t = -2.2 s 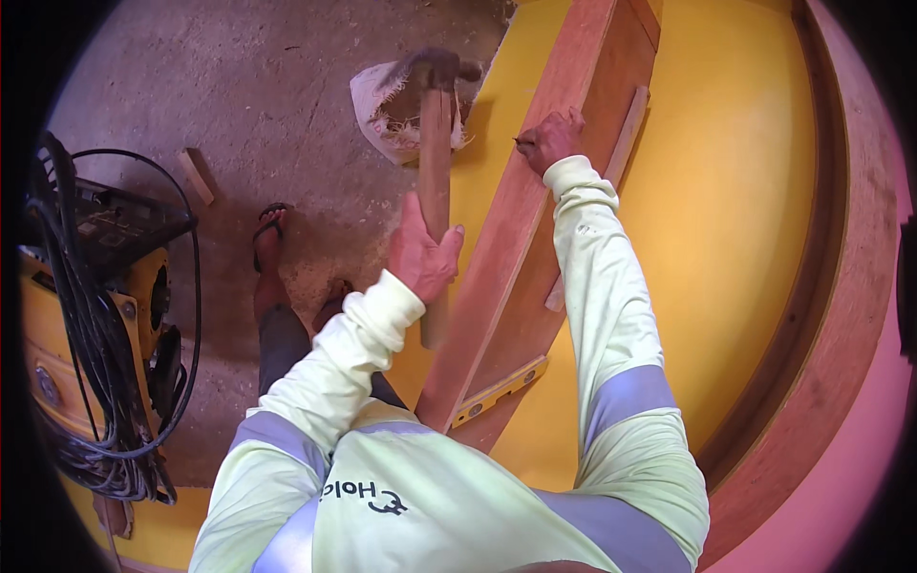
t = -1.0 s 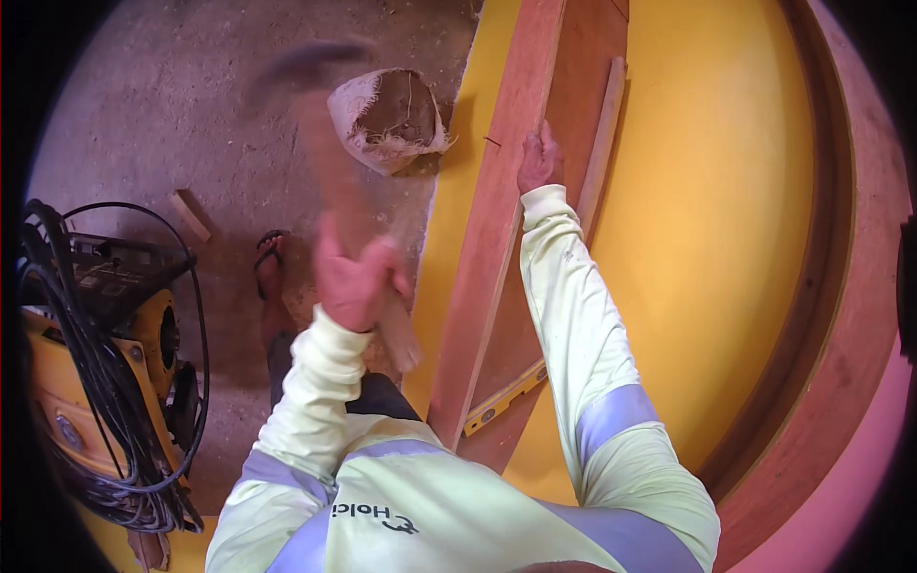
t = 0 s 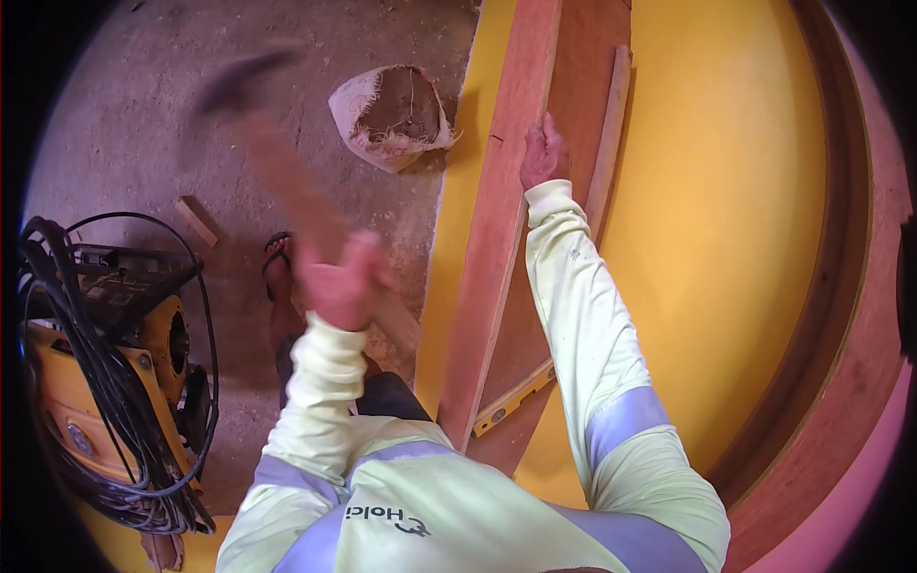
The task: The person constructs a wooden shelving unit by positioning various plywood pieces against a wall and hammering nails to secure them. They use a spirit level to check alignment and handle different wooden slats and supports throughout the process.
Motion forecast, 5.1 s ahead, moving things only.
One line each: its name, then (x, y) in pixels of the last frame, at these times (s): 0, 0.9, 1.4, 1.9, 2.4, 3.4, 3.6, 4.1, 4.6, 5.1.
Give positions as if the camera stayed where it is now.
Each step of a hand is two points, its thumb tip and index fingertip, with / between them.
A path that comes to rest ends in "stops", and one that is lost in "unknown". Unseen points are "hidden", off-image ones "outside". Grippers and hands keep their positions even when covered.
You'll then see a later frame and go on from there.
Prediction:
claw hammer with wooden handle: (304, 203) (395, 208) (403, 203) (436, 212) (430, 227) (224, 320) (233, 298) (219, 305) (260, 349) (265, 400)
short wooden slat: (610, 140) (610, 140) (610, 140) (610, 140) (610, 140) (603, 156) (610, 165) (608, 201) (609, 193) (609, 193)
yellow spirit level: (516, 397) (516, 397) (516, 397) (516, 397) (516, 397) (516, 397) (516, 397) (516, 397) (527, 377) (544, 401)
left hand: (373, 235)/(359, 221) (420, 245)/(407, 227) (422, 242)/(412, 221) (439, 261)/(434, 239) (448, 267)/(444, 250) (240, 367)/(234, 353) (226, 342)/(223, 331) (215, 352)/(211, 338) (260, 393)/(250, 375) (265, 426)/(254, 415)
right hand: (536, 130)/(546, 119) (533, 124)/(541, 114) (532, 124)/(539, 115) (534, 125)/(543, 117) (534, 126)/(540, 119) (555, 261)/(578, 262) (553, 262)/(560, 267) (564, 301)/(580, 291) (495, 366)/(530, 355) (502, 395)/(533, 384)

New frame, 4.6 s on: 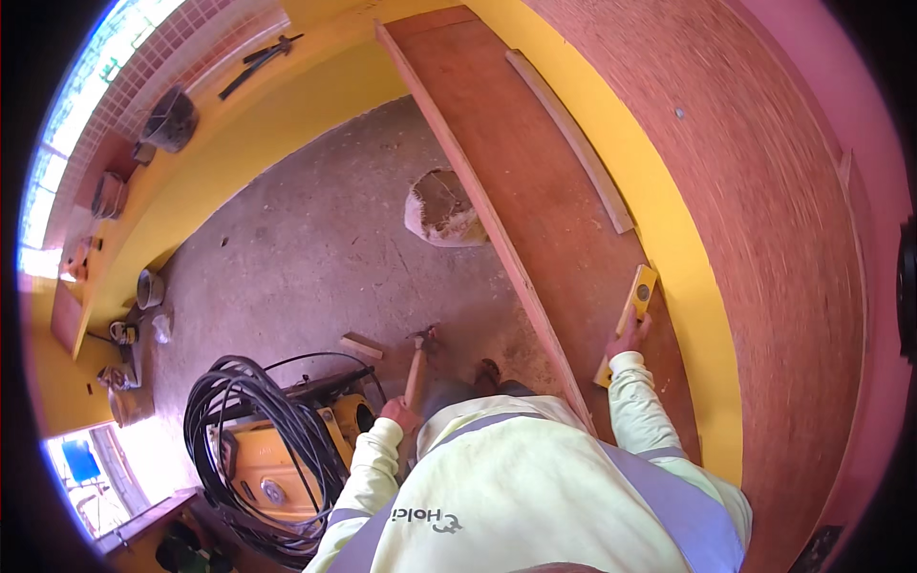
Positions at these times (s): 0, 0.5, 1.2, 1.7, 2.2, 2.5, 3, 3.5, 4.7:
claw hammer with wooden handle: (413, 390) (428, 430) (437, 474) (463, 461) (473, 491) (475, 492) (496, 510) (485, 533) (470, 514)
yellow spirit level: (628, 321) (642, 330) (648, 352) stops
left hand: (420, 421)/(411, 412) (431, 450)/(424, 446) (438, 487)/(430, 484) (459, 476)/(454, 469) (460, 508)/(454, 498) (466, 508)/(461, 495) (487, 519)/(487, 503) (479, 545)/(471, 531) (466, 525)/(456, 513)
right hand: (615, 333)/(636, 305) (620, 350)/(638, 324) (604, 535)/(604, 533) (607, 553)/(607, 552) (635, 517)/(651, 510) (576, 552)/(587, 549) outside outside/(570, 570) unknown

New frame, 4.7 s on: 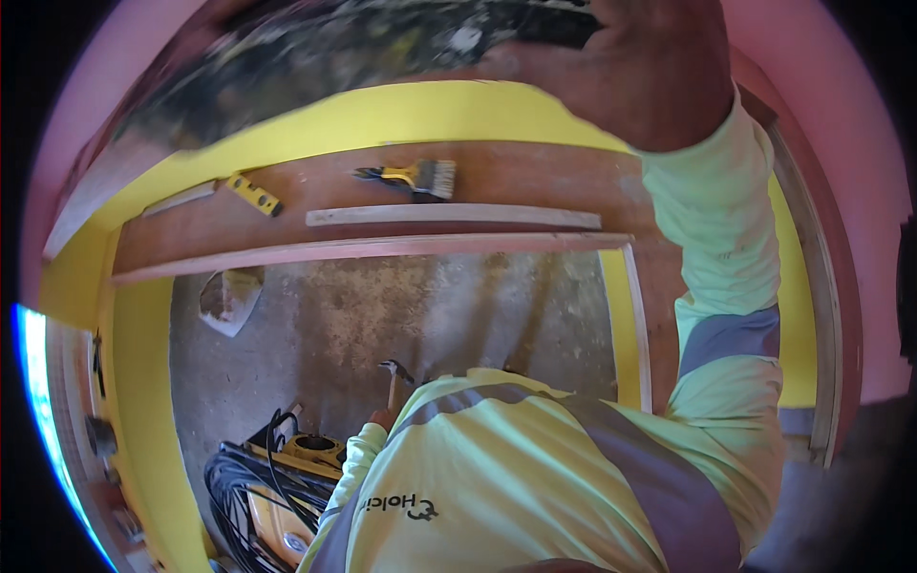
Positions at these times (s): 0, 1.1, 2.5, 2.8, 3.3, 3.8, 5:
claw hammer with wooden handle: (393, 404) hidden hidden hidden (441, 414) (435, 299) (466, 335)
black toolbox with wooden handle: (358, 57) (658, 280) (682, 308) (679, 311) (679, 311) (679, 311) hidden
metal nail: hidden hidden hidden hidden (654, 265) (575, 261) (417, 281)
right hand: (511, 45)/outside (645, 368)/(655, 362) (644, 290)/(642, 288) (646, 282)/(644, 284) (661, 254)/(662, 252) (581, 263)/(578, 258) (415, 269)/(416, 272)

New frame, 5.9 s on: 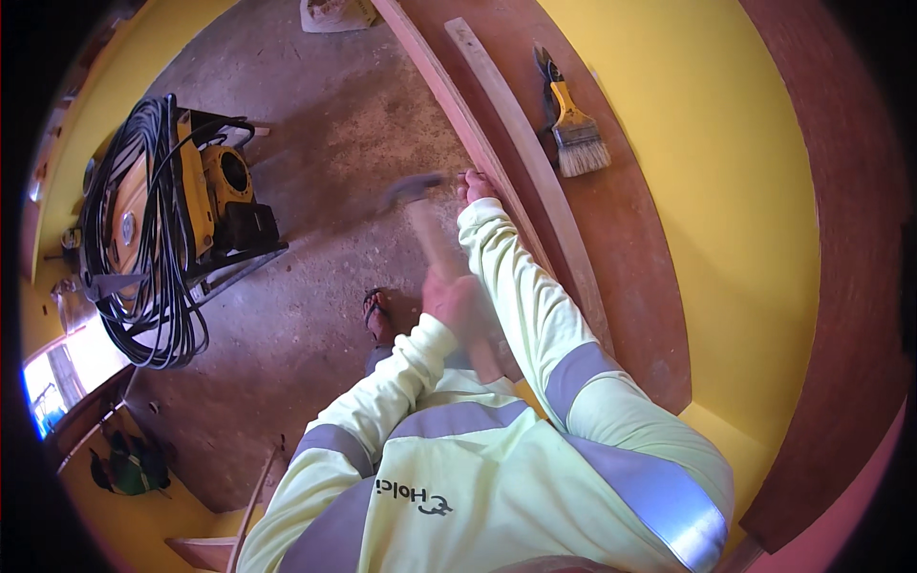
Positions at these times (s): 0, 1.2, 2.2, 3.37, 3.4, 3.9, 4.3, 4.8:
claw hammer with wooden handle: (447, 272) (462, 266) (463, 266) (405, 287) (441, 274) (486, 271) (406, 293) (403, 285)
left hand: (468, 277)/(459, 272) (469, 265)/(458, 265) (485, 270)/(475, 270) (432, 275)/(429, 279) (463, 272)/(459, 275) (491, 276)/(490, 283) (451, 275)/(439, 276) (412, 263)/(414, 266)
right hand: (472, 169)/(466, 175) (513, 205)/(510, 163) (512, 204)/(509, 164) (510, 205)/(508, 165) (508, 204)/(507, 164) (507, 207)/(507, 168) (506, 199)/(506, 164) (507, 198)/(505, 167)

